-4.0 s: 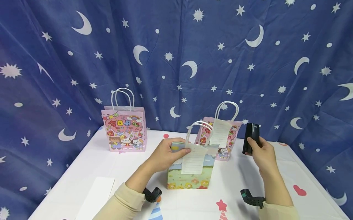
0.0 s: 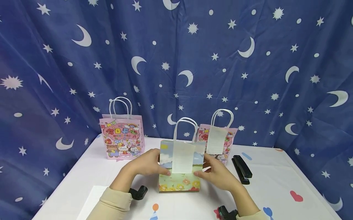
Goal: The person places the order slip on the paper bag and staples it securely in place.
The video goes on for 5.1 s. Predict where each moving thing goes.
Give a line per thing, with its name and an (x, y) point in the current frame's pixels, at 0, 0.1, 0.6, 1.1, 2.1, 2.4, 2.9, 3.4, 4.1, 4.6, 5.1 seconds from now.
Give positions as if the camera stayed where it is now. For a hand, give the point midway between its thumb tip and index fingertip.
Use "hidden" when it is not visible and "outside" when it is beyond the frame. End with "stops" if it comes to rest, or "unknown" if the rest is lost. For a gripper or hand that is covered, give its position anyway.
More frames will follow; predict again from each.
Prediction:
landscape-print paper bag with stapled slip: (181, 167) (179, 161) (172, 152) (172, 150) (172, 145) stops
left hand: (170, 168) (167, 163) (162, 153) (162, 147) (155, 148) (156, 147) (155, 146) (154, 145) (150, 145) (116, 149) (105, 143)
right hand: (194, 164) (192, 161) (189, 162) (187, 163) (185, 168) (184, 169) (184, 169) (184, 168) (173, 163) (151, 159) (137, 150)

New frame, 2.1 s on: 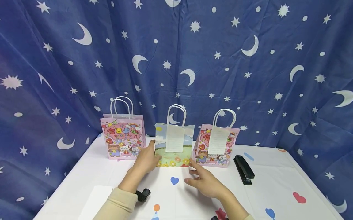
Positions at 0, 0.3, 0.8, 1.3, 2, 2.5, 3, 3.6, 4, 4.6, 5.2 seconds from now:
pink cartoon paper bag: (123, 138) (123, 138) (123, 138) (123, 138) (123, 138) (123, 138) (124, 139) (122, 141) (120, 146) (129, 157) (162, 172)
left hand: (157, 147) (157, 146) (157, 146) (155, 145) (151, 146) (117, 148) (106, 142) (110, 144) (102, 150) (109, 163) (139, 177)
right hand: (186, 168) (186, 169) (186, 169) (186, 169) (174, 164) (153, 159) (138, 150) (136, 151) (137, 154) (150, 165) (184, 171)

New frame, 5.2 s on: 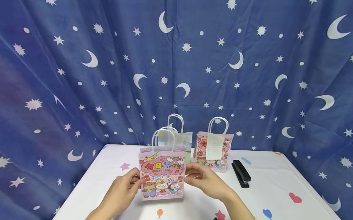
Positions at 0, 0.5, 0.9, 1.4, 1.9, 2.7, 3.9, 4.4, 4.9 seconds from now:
pink cartoon paper bag: (163, 175) (185, 181) (189, 185) stops
left hand: (143, 181) (164, 186) (168, 190) (171, 163) (183, 167) (183, 167) (183, 167) (182, 167) (172, 169)
right hand: (182, 174) (200, 175) (205, 181) (208, 164) (198, 166) stops

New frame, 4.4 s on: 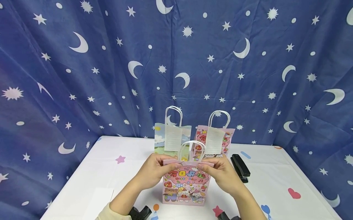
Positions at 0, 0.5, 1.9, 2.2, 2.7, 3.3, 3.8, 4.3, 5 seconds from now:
white order slip: (98, 204) (98, 204) (101, 205) (101, 204) (105, 202) (139, 191) (165, 187) (176, 180) (188, 180)
left hand: (180, 165) (169, 166) (104, 196) (102, 195) (106, 192) (134, 179) (159, 174) (168, 167) (183, 164)

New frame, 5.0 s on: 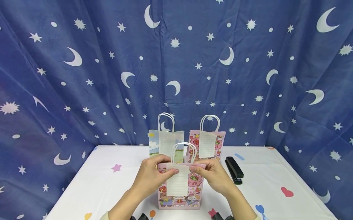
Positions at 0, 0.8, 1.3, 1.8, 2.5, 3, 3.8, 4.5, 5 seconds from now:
black stapler: (234, 169) (234, 169) (234, 169) (234, 169) (234, 169) (234, 169) (232, 170) (234, 165) (236, 146)
right hand: (189, 168) (188, 168) (189, 167) (190, 167) (219, 150) (232, 157) (234, 165) (235, 160) (237, 147)

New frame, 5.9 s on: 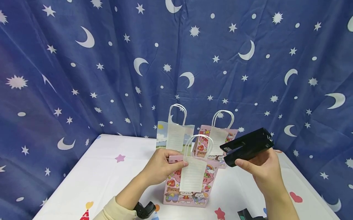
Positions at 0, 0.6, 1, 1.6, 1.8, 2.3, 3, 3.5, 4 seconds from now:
black stapler: (247, 147) (217, 158) (211, 158) (204, 159) (203, 159) (202, 159) (202, 158) stops
white order slip: (192, 174) (193, 176) (197, 180) stops
left hand: (187, 165) (189, 164) (191, 166) (191, 165) (190, 165) (191, 164) (198, 169) stops
right hand: (238, 149) (209, 159) (203, 162) (201, 158) (198, 163) (199, 163) (198, 161) stops

